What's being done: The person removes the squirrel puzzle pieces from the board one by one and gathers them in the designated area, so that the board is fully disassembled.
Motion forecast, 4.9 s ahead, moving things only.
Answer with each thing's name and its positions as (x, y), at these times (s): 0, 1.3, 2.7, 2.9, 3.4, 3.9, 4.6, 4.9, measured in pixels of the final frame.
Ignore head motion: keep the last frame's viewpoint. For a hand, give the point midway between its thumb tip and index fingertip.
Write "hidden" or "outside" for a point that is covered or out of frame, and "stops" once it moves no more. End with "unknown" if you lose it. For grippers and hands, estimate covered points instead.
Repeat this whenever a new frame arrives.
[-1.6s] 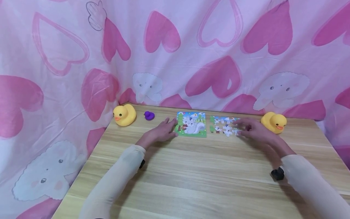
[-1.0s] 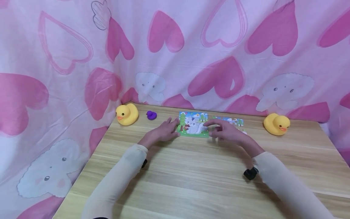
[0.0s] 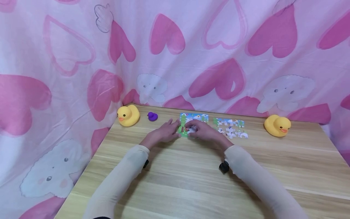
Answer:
green puzzle piece with tree stump: (185, 130) (185, 131) (185, 131) (185, 131) (185, 130) (190, 129) (217, 146) (218, 145)
right hand: (187, 130) (187, 130) (186, 131) (186, 131) (186, 131) (192, 131) (219, 146) (220, 146)

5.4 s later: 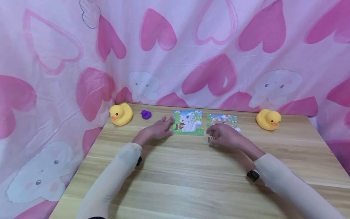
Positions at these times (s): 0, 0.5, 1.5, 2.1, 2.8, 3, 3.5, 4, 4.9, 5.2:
puzzle piece with white squirrel body: (188, 128) (188, 128) (188, 128) (188, 128) (188, 128) (188, 128) (199, 128) (221, 136) (226, 141) (225, 142)
right hand: (209, 139) (190, 130) (188, 129) (187, 131) (187, 130) (188, 130) (198, 130) (222, 137) (228, 142) (223, 139)

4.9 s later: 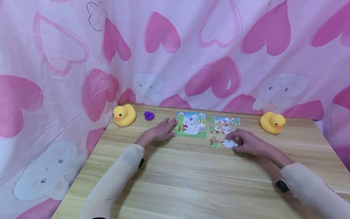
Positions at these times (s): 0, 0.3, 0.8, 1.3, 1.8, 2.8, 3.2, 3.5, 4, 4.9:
puzzle piece with squirrel tail and grass: (200, 131) (200, 131) (200, 131) (200, 131) (200, 131) (200, 131) (200, 131) (201, 131) (201, 131) (244, 142)
right hand: (230, 145) (226, 142) (204, 133) (200, 131) (200, 130) (200, 132) (201, 133) (201, 133) (201, 133) (247, 144)

